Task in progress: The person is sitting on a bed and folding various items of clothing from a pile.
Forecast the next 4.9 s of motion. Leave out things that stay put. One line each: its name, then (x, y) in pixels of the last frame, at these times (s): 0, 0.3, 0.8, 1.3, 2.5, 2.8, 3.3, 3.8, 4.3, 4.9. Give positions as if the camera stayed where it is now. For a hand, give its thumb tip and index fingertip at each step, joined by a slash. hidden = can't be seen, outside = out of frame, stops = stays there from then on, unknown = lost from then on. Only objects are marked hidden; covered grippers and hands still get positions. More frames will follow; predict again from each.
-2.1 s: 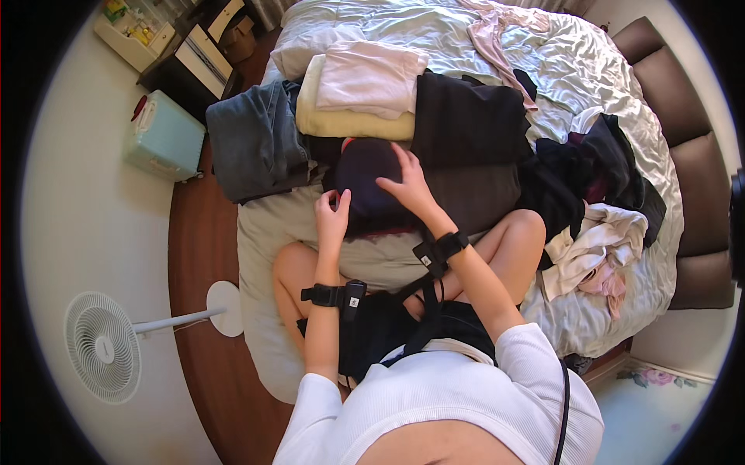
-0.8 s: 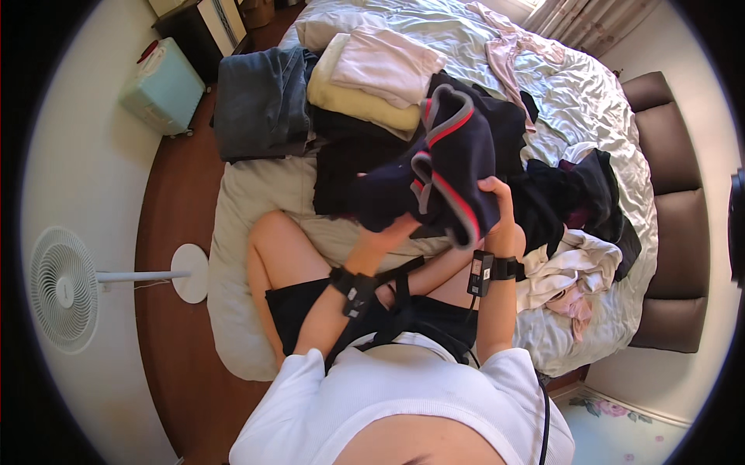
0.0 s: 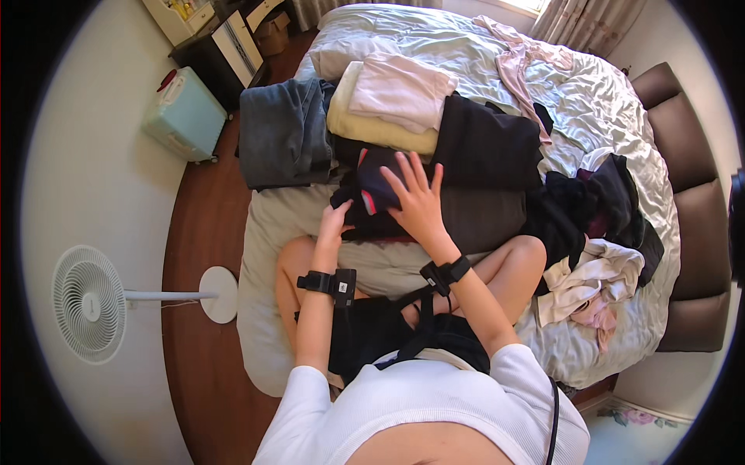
navy garment with red and gray trim: (380, 180) (384, 186) (376, 187) (389, 195) stops
plain black wide-leg pants: (554, 227) (554, 227) (554, 227) (554, 227) (474, 274) (452, 274) (483, 275) (451, 283) (423, 283) (371, 239)
left hand: (345, 198)/(348, 196) (334, 183)/(346, 192) (363, 179)/(359, 176) (348, 182)/(329, 176) (351, 306)/(349, 305) (315, 329)/(308, 331) (430, 301)/(447, 266) (392, 259)/(408, 258) (476, 284)/(497, 252) (212, 199)/(221, 177)
right hand: (392, 210)/(390, 170) (376, 211)/(359, 186) (387, 185)/(386, 162) (377, 194)/(375, 178) (541, 266)/(558, 259) (533, 269)/(538, 267) (478, 334)/(476, 333) (531, 295)/(537, 282) (492, 285)/(493, 274) (467, 219)/(472, 190)

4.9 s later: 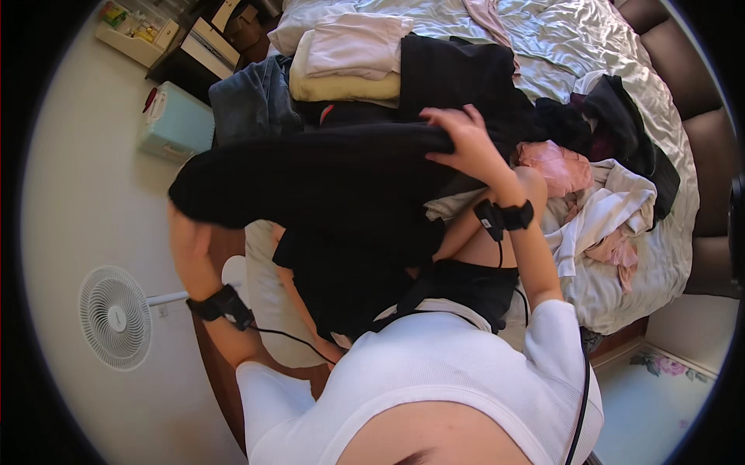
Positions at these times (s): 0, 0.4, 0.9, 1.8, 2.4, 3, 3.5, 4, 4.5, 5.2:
plain black wide-leg pants: (343, 192) (339, 228) (421, 246) (388, 160) (373, 146) (397, 152) (406, 142) (397, 161) (430, 212) (429, 189)
bright pink garment: (554, 166) (554, 166) (554, 166) (554, 166) (550, 173) (575, 101) (576, 100) (576, 100) (576, 100) (571, 93)
left hand: (186, 187)/(192, 167) (102, 298)/(97, 278) (138, 290)/(124, 275) (302, 207)/(292, 209) (248, 177)/(263, 168) (229, 193)/(240, 184) (207, 130)/(219, 117) (155, 226)/(167, 207) (259, 292)/(260, 276) (291, 216)/(287, 209)
right hand: (439, 153)/(434, 122) (512, 160)/(507, 141) (659, 228)/(667, 218) (418, 258)/(432, 242) (564, 140)/(568, 143) (577, 124)/(590, 142) (373, 290)/(366, 271) (523, 164)/(524, 156) (619, 242)/(623, 250) (568, 112)/(570, 113)

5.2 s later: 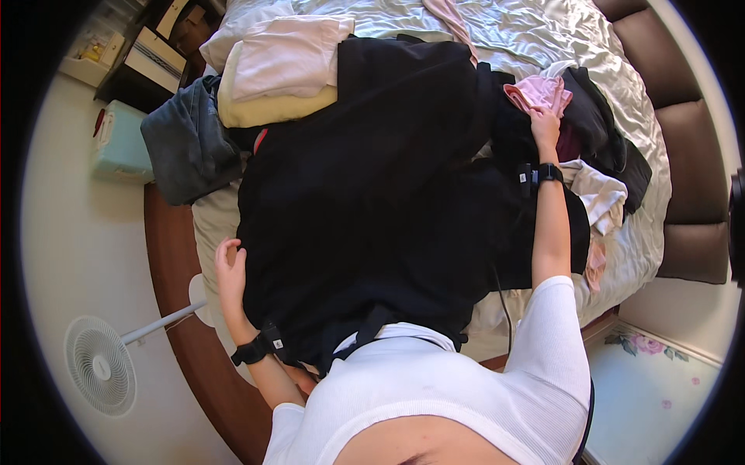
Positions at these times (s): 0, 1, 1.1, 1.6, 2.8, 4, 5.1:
plain black wide-leg pants: (378, 209) (386, 210) (387, 209) (392, 200) (419, 210) (387, 215) (365, 170)
bright pink garment: (539, 94) (620, 159) (604, 162) stops
left hand: (238, 251)/(234, 243) (241, 209)/(250, 219) (234, 220)/(239, 224) (188, 212)/(180, 206) (238, 273)/(228, 266) (226, 314)/(232, 308) (222, 206)/(230, 212)
right hand: (533, 111)/(536, 111) (682, 151)/(696, 157) (639, 127)/(655, 121) (480, 100)/(488, 102) (560, 150)/(562, 149) (560, 238)/(561, 257) (479, 89)/(487, 83)

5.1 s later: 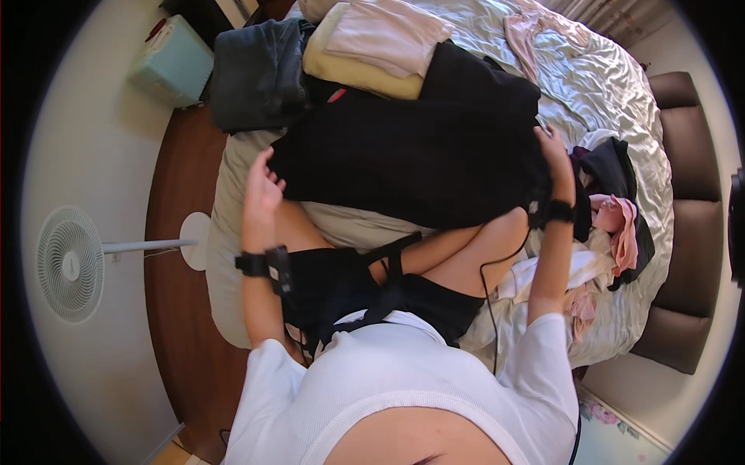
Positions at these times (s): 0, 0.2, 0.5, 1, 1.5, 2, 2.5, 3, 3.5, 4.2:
plain black wide-leg pants: (413, 163) (402, 165) (410, 160) (444, 166) (457, 168) (448, 172) (462, 173) (459, 197) (452, 187) (457, 168)
left hand: (261, 150)/(264, 160) (277, 171)/(292, 175) (265, 173)/(275, 165) (348, 185)/(347, 143) (344, 180)/(332, 185) (342, 165)/(333, 154) (350, 139)/(329, 133) (312, 173)/(313, 165) (322, 175)/(315, 155) (342, 175)/(337, 147)
right hand: (531, 126)/(537, 124) (423, 140)/(429, 116) (327, 184)/(328, 152) (360, 150)/(377, 123) (404, 163)/(428, 147) (542, 210)/(540, 213) (555, 206)/(549, 205) (565, 250)/(567, 249) (575, 246)/(571, 245) (380, 217)/(396, 160)

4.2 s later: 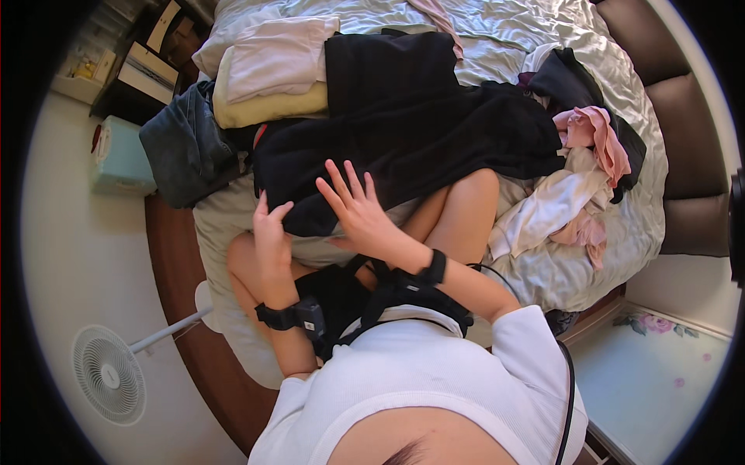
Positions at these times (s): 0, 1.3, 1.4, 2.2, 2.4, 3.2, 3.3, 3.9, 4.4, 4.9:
plain black wide-leg pants: (396, 151) (439, 134) (440, 134) (471, 156) (486, 182) (477, 188) (482, 187) (464, 232) (448, 237) (455, 231)
left hand: (290, 204)/(279, 180) (395, 151)/(370, 132) (394, 149)/(371, 130) (411, 168)/(403, 129) (431, 190)/(446, 155) (442, 185)/(425, 152) (445, 199)/(436, 142) (422, 226)/(436, 208) (398, 189)/(397, 196) (411, 216)/(406, 217)
right hand: (340, 227)/(327, 173) (406, 137)/(406, 109) (410, 150)/(409, 115) (476, 203)/(473, 177) (482, 246)/(485, 220) (477, 263)/(482, 233) (487, 259)/(490, 235) (502, 269)/(499, 247) (490, 242)/(500, 236) (489, 241)/(493, 232)

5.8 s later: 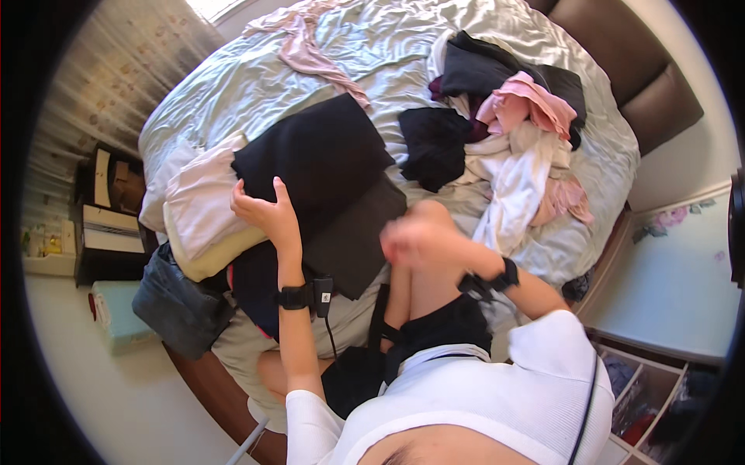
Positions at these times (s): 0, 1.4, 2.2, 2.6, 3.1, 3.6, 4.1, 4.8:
black pants with yellow lettering: (434, 145) (398, 177) (384, 193) (356, 267) (343, 331) (320, 360) (318, 348) (363, 289)
left hand: (277, 180)/(246, 185) (356, 233)/(353, 217) (346, 245)/(341, 235) (323, 354)/(324, 336) (320, 322)/(315, 310) (176, 422)/(168, 413) (202, 376)/(201, 366) (353, 328)/(334, 308)
right hand: (398, 259)/(395, 253) (438, 359)/(425, 357) (457, 355)/(443, 350) (399, 204)/(401, 188) (339, 331)/(338, 304) (526, 165)/(529, 161) (448, 226)/(445, 220) (324, 264)/(301, 273)

